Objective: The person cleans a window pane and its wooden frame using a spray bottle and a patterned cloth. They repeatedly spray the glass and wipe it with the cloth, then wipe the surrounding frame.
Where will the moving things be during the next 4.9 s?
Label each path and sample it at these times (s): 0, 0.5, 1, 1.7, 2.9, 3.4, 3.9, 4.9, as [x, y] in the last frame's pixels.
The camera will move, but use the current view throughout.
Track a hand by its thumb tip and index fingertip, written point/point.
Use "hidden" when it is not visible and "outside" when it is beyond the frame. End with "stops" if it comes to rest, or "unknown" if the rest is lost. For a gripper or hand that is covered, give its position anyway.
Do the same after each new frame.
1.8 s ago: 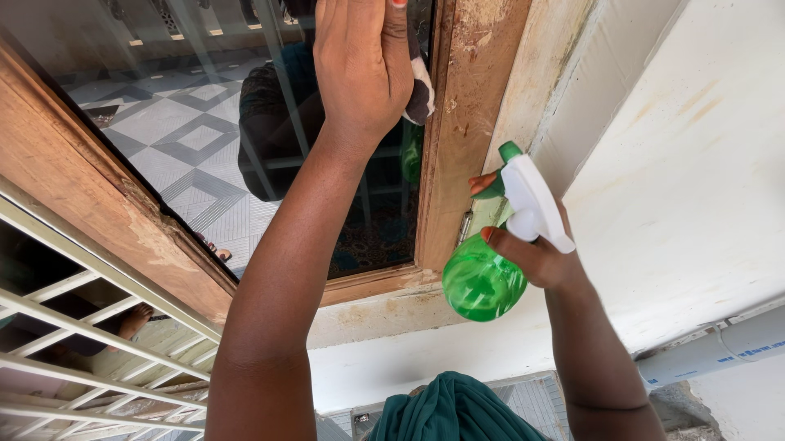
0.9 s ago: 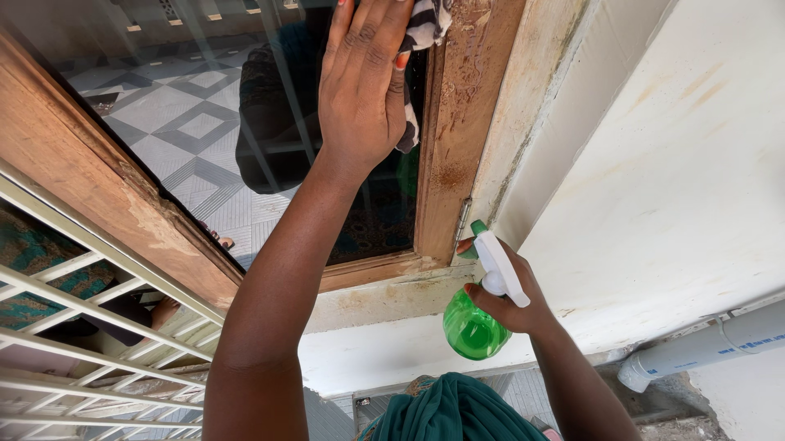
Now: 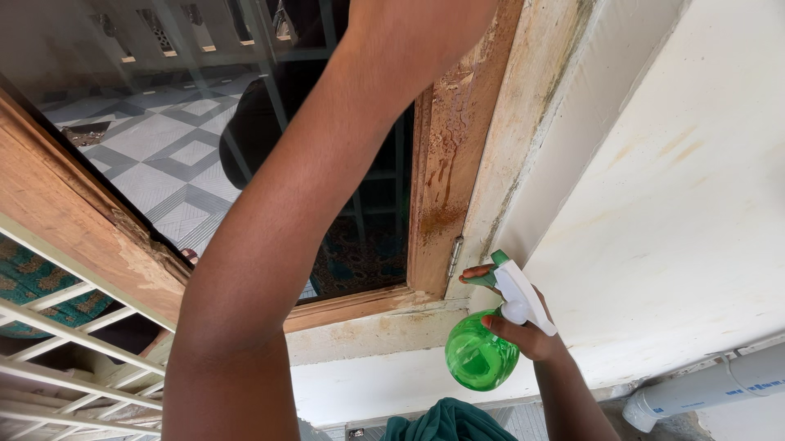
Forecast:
green spray bottle: [493, 328] [505, 337] [504, 332] [509, 332] [505, 332] [482, 340] [469, 365] [428, 392]
black and white patterned cloth: [440, 207] [450, 243] [518, 53] [477, 232] [441, 244] [365, 254] [364, 266] [299, 327]
right hand: [486, 324]/[477, 271] [498, 332]/[483, 278] [497, 324]/[487, 271] [504, 324]/[491, 270] [502, 327]/[492, 269] [470, 333]/[458, 295] [455, 355]/[452, 317] [411, 388]/[406, 353]

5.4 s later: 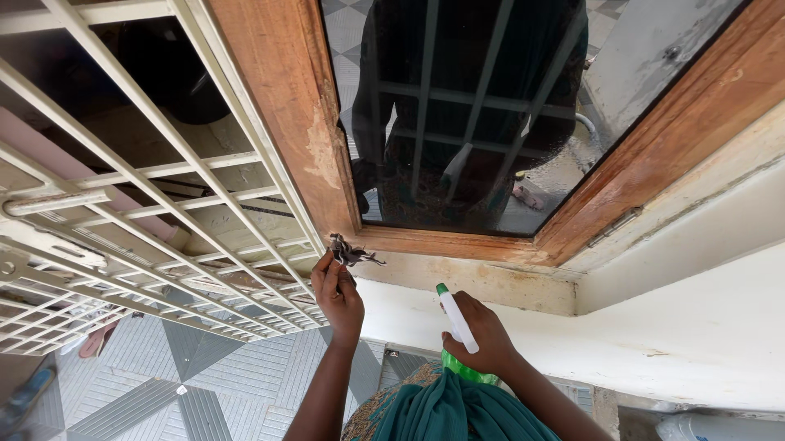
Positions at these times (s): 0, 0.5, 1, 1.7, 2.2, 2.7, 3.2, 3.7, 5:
green spray bottle: [464, 343] [406, 329] [379, 309] [357, 229] [357, 166] [421, 242] [444, 266] [461, 270] [636, 374]
black and white patterned cloth: [348, 252] [311, 253] [296, 247] [283, 233] [238, 202] [312, 207] [356, 210] [338, 95] [552, 250]
left hand: [340, 269]/[341, 256] [307, 271]/[306, 259] [290, 264]/[288, 252] [279, 252]/[276, 238] [237, 215]/[235, 200] unknown
right hand: [445, 337]/[445, 305] [389, 329]/[387, 288] [363, 306]/[356, 263] [339, 222]/[329, 155] [339, 158]/[321, 60] [413, 225]/[418, 147] [432, 255]/[435, 190] [454, 261]/[464, 197] [632, 356]/[626, 309]

